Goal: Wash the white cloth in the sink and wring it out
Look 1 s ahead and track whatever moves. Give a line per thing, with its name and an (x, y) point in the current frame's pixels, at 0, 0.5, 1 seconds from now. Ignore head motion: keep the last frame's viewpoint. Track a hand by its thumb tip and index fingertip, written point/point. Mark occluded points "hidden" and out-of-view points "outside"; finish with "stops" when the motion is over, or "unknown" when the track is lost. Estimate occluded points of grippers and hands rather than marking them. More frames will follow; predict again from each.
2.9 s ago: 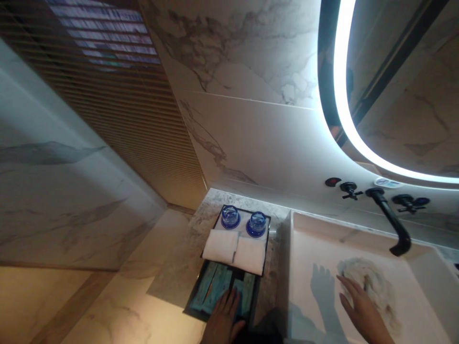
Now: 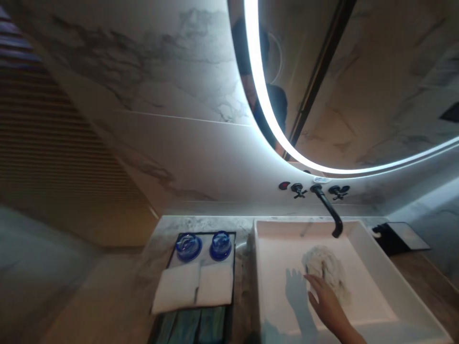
right hand: (312, 292)/(304, 278) (345, 193)/(342, 193) (332, 187)/(325, 197)

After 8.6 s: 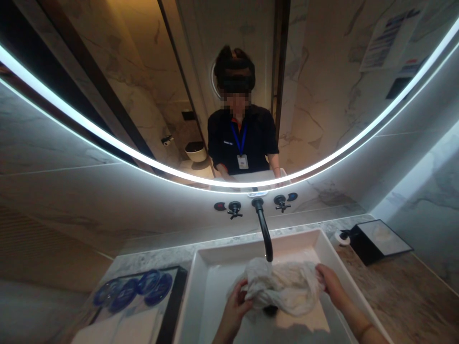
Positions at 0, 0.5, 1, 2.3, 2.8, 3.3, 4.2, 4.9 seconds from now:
white cloth: (281, 286) (265, 294) (273, 295) (272, 293) (272, 293) (275, 297) (308, 278) (311, 274)
left hand: (252, 303)/(248, 284) (250, 320)/(250, 308) (261, 288)/(263, 280) (263, 295)/(267, 299) (268, 292)/(271, 297) (231, 287)/(234, 295) (277, 277)/(273, 282) (267, 270)/(271, 267)

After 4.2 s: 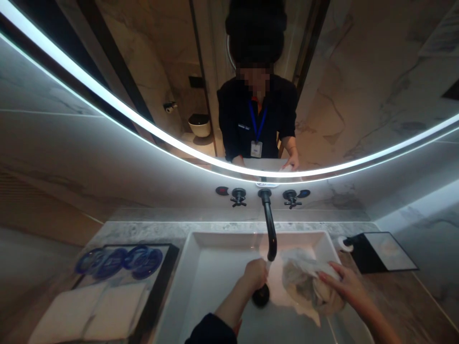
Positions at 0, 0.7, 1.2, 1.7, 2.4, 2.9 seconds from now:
white cloth: (310, 285) (314, 282) (286, 281) (271, 279) (271, 276) (290, 279)
left hand: (271, 272)/(267, 276) (262, 265)/(268, 262) (233, 272)/(235, 283) (220, 280)/(222, 283) (213, 299)/(216, 302) (226, 291)/(227, 294)
right hand: (318, 274)/(319, 276) (323, 273)/(325, 275) (280, 273)/(278, 261) (264, 263)/(261, 267) (273, 274)/(267, 262) (303, 272)/(301, 262)

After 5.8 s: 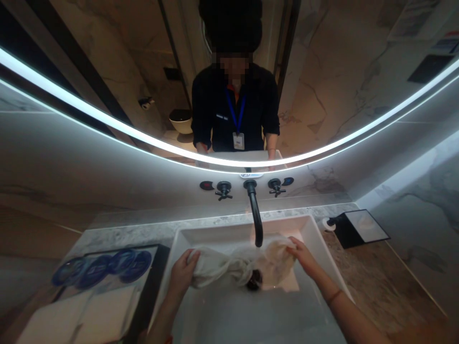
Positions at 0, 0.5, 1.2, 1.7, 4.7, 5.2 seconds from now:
white cloth: (244, 264) (239, 267) (225, 288) (223, 288) (258, 281) (258, 282)
left hand: (200, 252)/(200, 254) (204, 277)/(205, 263) unknown
right hand: (286, 248)/(282, 244) (292, 267)/(290, 254) (274, 263)/(265, 251) (257, 254)/(254, 256) (249, 264)/(255, 264) unknown

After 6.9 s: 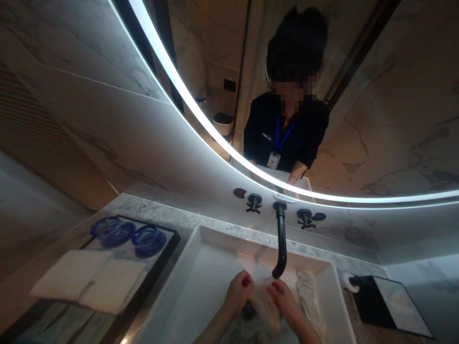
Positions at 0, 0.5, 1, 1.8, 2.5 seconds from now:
white cloth: (264, 312) (262, 314) (260, 320) (283, 316) (296, 328)
left hand: (253, 287)/(251, 285) (250, 282)/(247, 289) (234, 279)/(239, 282) (235, 296)/(239, 300) (231, 293)/(233, 302)
right hand: (266, 287)/(267, 290) (266, 285)/(265, 287) (260, 297)/(260, 289) outside/(289, 308) outside/(287, 336)

